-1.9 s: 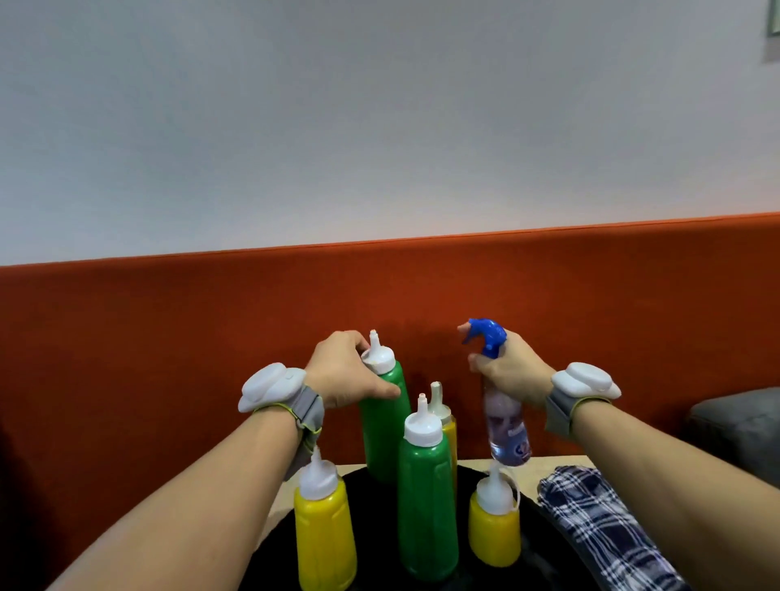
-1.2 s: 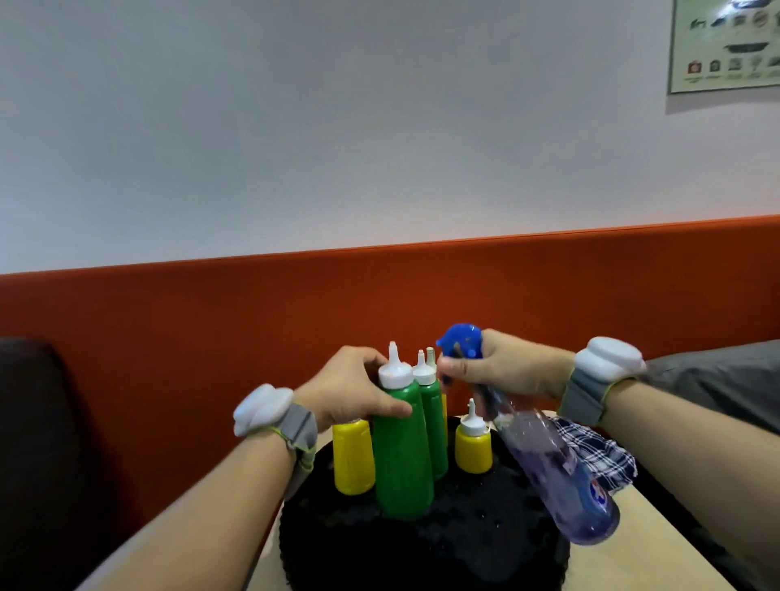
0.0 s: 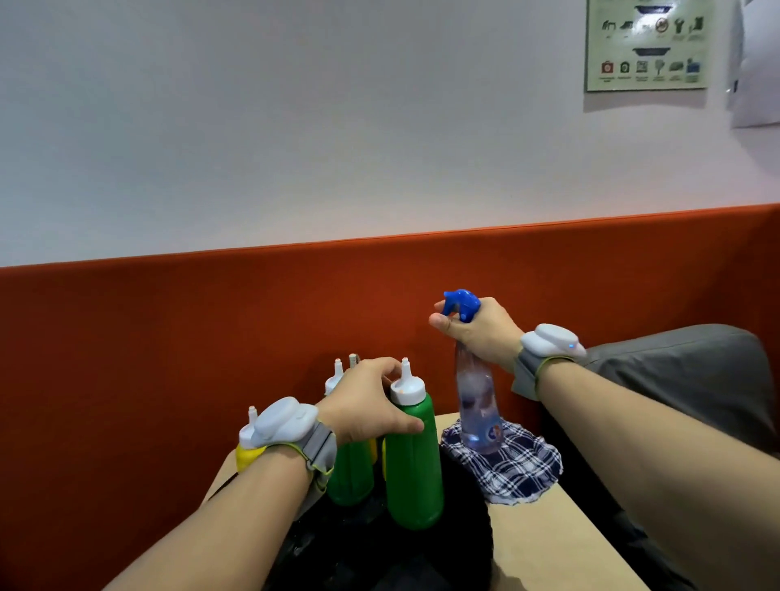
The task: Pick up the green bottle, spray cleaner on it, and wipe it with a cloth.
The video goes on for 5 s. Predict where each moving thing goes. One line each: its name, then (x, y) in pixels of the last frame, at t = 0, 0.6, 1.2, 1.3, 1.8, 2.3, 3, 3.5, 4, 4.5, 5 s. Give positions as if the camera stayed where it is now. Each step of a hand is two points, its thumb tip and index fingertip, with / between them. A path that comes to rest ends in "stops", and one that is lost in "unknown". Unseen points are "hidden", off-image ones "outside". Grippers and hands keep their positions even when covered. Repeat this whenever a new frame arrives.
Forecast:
green squeeze bottle: (412, 456) (419, 444) (424, 472) (427, 473) (402, 496) (387, 506) (384, 511) (384, 498) (383, 503) (377, 502) (383, 495)
clear spray bottle with blue trigger: (475, 380) (421, 358) (425, 377) stops
blue plaid cloth: (509, 461) (509, 461) (494, 461) (494, 457) (512, 483) (421, 470) (420, 499) (431, 458) (403, 466) (402, 486) (396, 463)
left hand: (428, 424)/(416, 381) (425, 421)/(418, 384) (432, 447)/(426, 404) (437, 449)/(429, 404) (408, 465)/(397, 416) (399, 489)/(384, 428) (403, 488)/(377, 435) (392, 494)/(377, 423) (395, 485)/(371, 429) (403, 477)/(374, 430) (383, 489)/(373, 448)
right hand: (427, 317)/(434, 314) (392, 341)/(409, 343) (460, 461)/(461, 438) (466, 472)/(460, 450) (509, 469)/(481, 456) (414, 447)/(377, 402) (419, 483)/(386, 430) (432, 439)/(399, 392) (394, 452)/(368, 389) (404, 476)/(377, 419) (398, 435)/(368, 383)

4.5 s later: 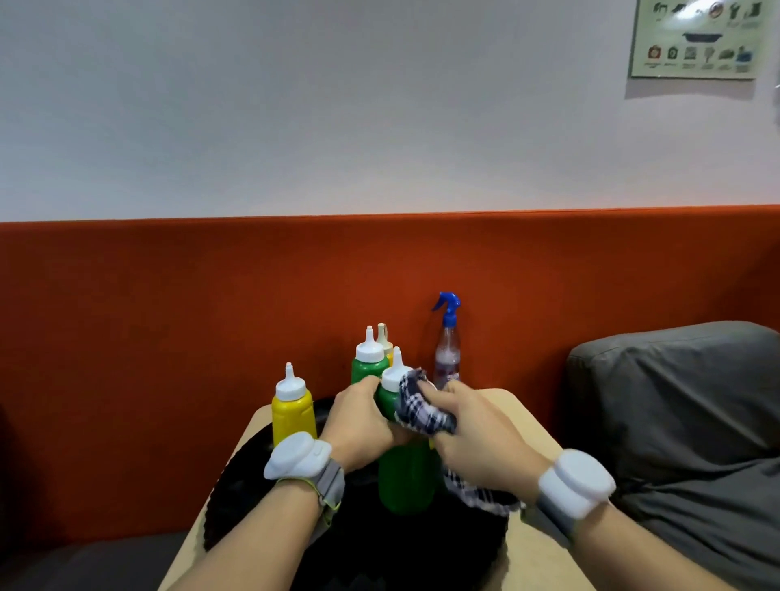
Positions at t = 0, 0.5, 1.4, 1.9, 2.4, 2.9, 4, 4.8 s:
green squeeze bottle: (406, 453) (411, 448) (409, 447) (408, 453) (412, 451) (356, 429) (356, 459) (343, 446)
blue plaid cloth: (439, 433) (433, 412) (448, 427) (439, 412) (482, 435) (396, 462) (387, 456) (378, 479)
left hand: (431, 432)/(404, 390) (412, 443)/(402, 407) (429, 440)/(410, 406) (421, 453)/(411, 413) (426, 388)/(400, 371) (350, 370)/(342, 384) (323, 372)/(323, 391) (330, 372)/(322, 390)
right hand: (434, 431)/(408, 380) (429, 394)/(402, 346) (436, 415)/(414, 366) (426, 394)/(398, 347) (470, 411)/(442, 377) (362, 430)/(376, 374) (355, 412)/(361, 364) (333, 441)/(350, 396)

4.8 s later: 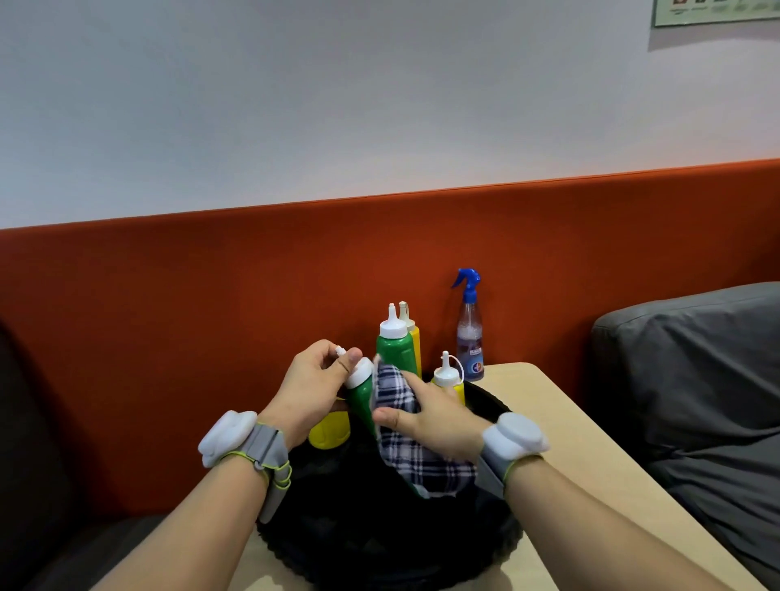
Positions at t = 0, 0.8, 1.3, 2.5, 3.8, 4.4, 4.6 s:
green squeeze bottle: (374, 417) (393, 415) (373, 405) (360, 406) (443, 320) (482, 332) (481, 326)
blue plaid cloth: (412, 439) (432, 450) (402, 413) (392, 418) (495, 391) (515, 425) (535, 422)
left hand: (357, 349)/(351, 365) (370, 345)/(360, 362) (372, 342)/(367, 368) (357, 360)/(359, 356) (419, 240)/(398, 259) (473, 255)/(450, 266) (479, 260)/(453, 267)
right hand: (364, 411)/(378, 371) (396, 429)/(409, 377) (363, 408)/(378, 353) (347, 413)/(361, 363) (489, 338)/(474, 350) (501, 391)/(506, 389) (520, 416)/(516, 400)

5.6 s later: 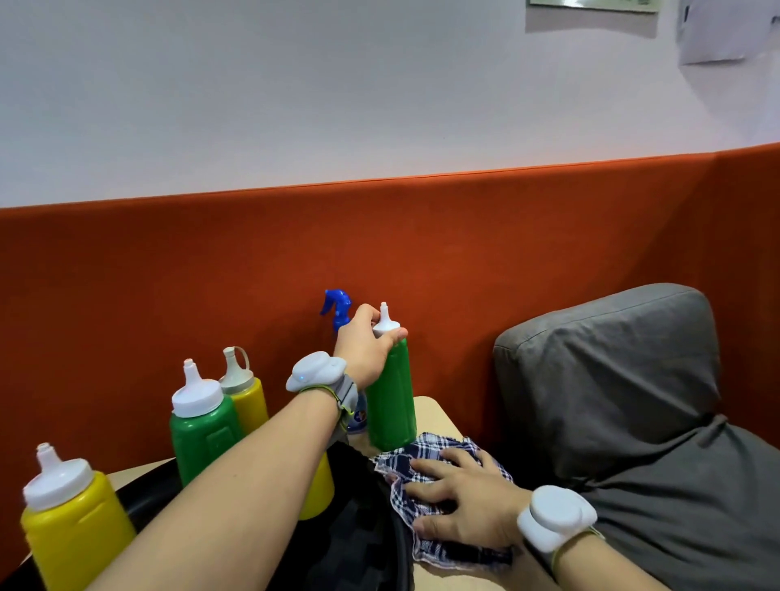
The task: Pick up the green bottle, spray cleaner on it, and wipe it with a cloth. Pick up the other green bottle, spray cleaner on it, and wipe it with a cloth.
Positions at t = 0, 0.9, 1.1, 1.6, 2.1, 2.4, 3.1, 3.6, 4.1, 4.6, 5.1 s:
green squeeze bottle: (207, 445) (207, 445) (207, 445) (190, 481) (179, 480) (137, 527) outside (111, 524) (168, 481) (177, 501) (208, 558)
clear spray bottle with blue trigger: (344, 341) (344, 341) (344, 341) (344, 341) (291, 373) (216, 352) hidden hidden (210, 371) (255, 391) (218, 444)
blue plaid cloth: (441, 500) (457, 488) (457, 488) (457, 488) (457, 488) (457, 488) (457, 488) (457, 488) (457, 488) (457, 488) (452, 500)
left hand: (402, 328)/(382, 324) (312, 299)/(286, 284) (243, 358)/(181, 314) (234, 432)/(205, 404) (211, 437)/(203, 404) (183, 471)/(175, 428) (155, 558)/(158, 459) (164, 453)/(162, 378) (205, 423)/(205, 375) (208, 455)/(210, 404) (245, 497)/(236, 433)
right hand: (409, 534)/(399, 486) (379, 444)/(370, 410) (343, 422)/(337, 390) (299, 342)/(346, 283) (320, 330)/(330, 323) (298, 286)/(302, 279) (130, 468)/(161, 500) (242, 336)/(267, 347) (284, 308)/(291, 301) (308, 332)/(338, 306) (411, 484)/(386, 453)

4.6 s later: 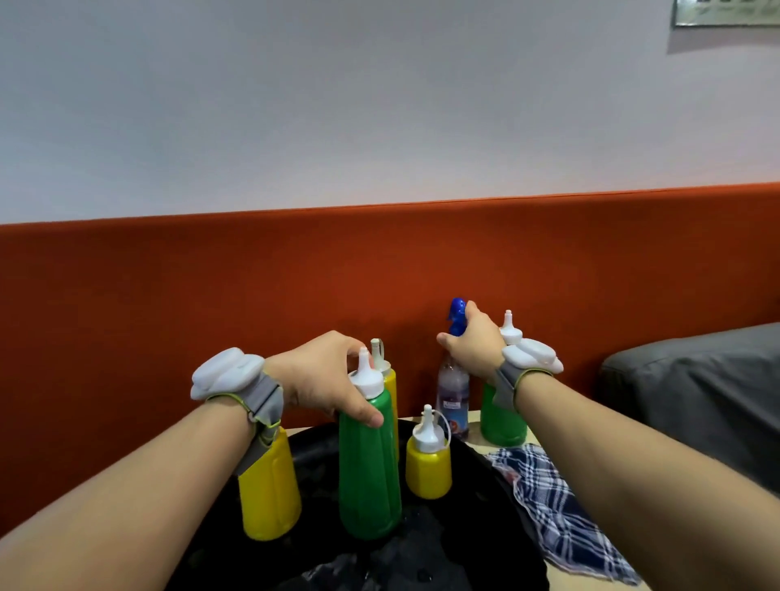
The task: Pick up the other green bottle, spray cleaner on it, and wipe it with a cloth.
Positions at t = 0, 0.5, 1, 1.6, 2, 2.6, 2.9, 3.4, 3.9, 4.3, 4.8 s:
green squeeze bottle: (368, 457) (406, 493) (423, 506) (391, 549) (397, 546) (401, 537) (408, 540) (406, 541) (387, 531) (392, 522) (386, 521)
clear spray bottle with blue trigger: (453, 377) (477, 403) stops
blue plaid cloth: (555, 512) (591, 551) (619, 589) outside outside outside outside outside outside outside outside
left hand: (380, 426)/(372, 385) (423, 463)/(406, 411) (430, 488)/(415, 425) (389, 506)/(395, 461) (408, 499)/(394, 455) (414, 520)/(398, 446) (406, 502)/(378, 455) (425, 510)/(405, 426) (403, 479)/(373, 454) (395, 494)/(391, 440) (397, 497)/(379, 446)
right hand: (437, 334)/(461, 313) (533, 485)/(503, 454) (579, 523)/(538, 483) (436, 470)/(393, 398) (447, 451)/(396, 392) (484, 490)/(431, 428) (438, 446)/(398, 385) (451, 443)/(414, 388) (436, 483)/(397, 421) (426, 426)/(387, 375) (435, 454)/(390, 400)

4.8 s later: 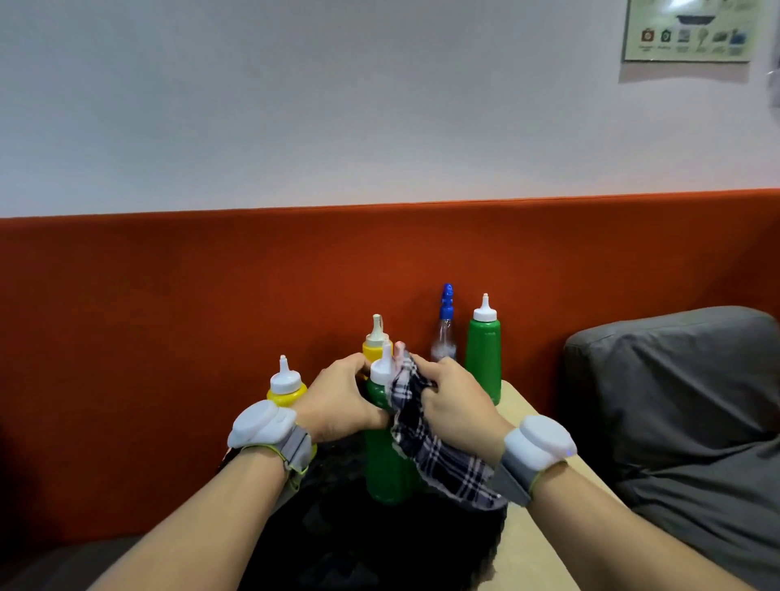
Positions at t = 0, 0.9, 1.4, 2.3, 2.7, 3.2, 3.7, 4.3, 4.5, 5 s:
green squeeze bottle: (388, 436) (389, 438) (389, 433) (388, 439) (389, 439) (388, 428) (333, 425) (310, 431) (326, 436) (323, 429)
blue plaid cloth: (429, 439) (414, 419) (434, 433) (400, 405) (421, 437) (447, 420) (376, 465) (342, 458) (421, 486) (365, 469)
left hand: (396, 417)/(383, 383) (398, 423)/(377, 391) (388, 422)/(387, 374) (401, 425)/(384, 374) (404, 420)/(374, 393) (391, 355)/(389, 354) (295, 369)/(294, 376) (277, 360)/(264, 386) (282, 360)/(271, 385) (295, 358)/(292, 374)
right hand: (424, 387)/(391, 351) (404, 374)/(387, 337) (431, 388)/(402, 352) (407, 374)/(391, 335) (424, 403)/(402, 359) (451, 369)/(422, 333) (359, 439)/(361, 386) (320, 431)/(326, 385) (381, 444)/(374, 415) (330, 448)/(344, 388)

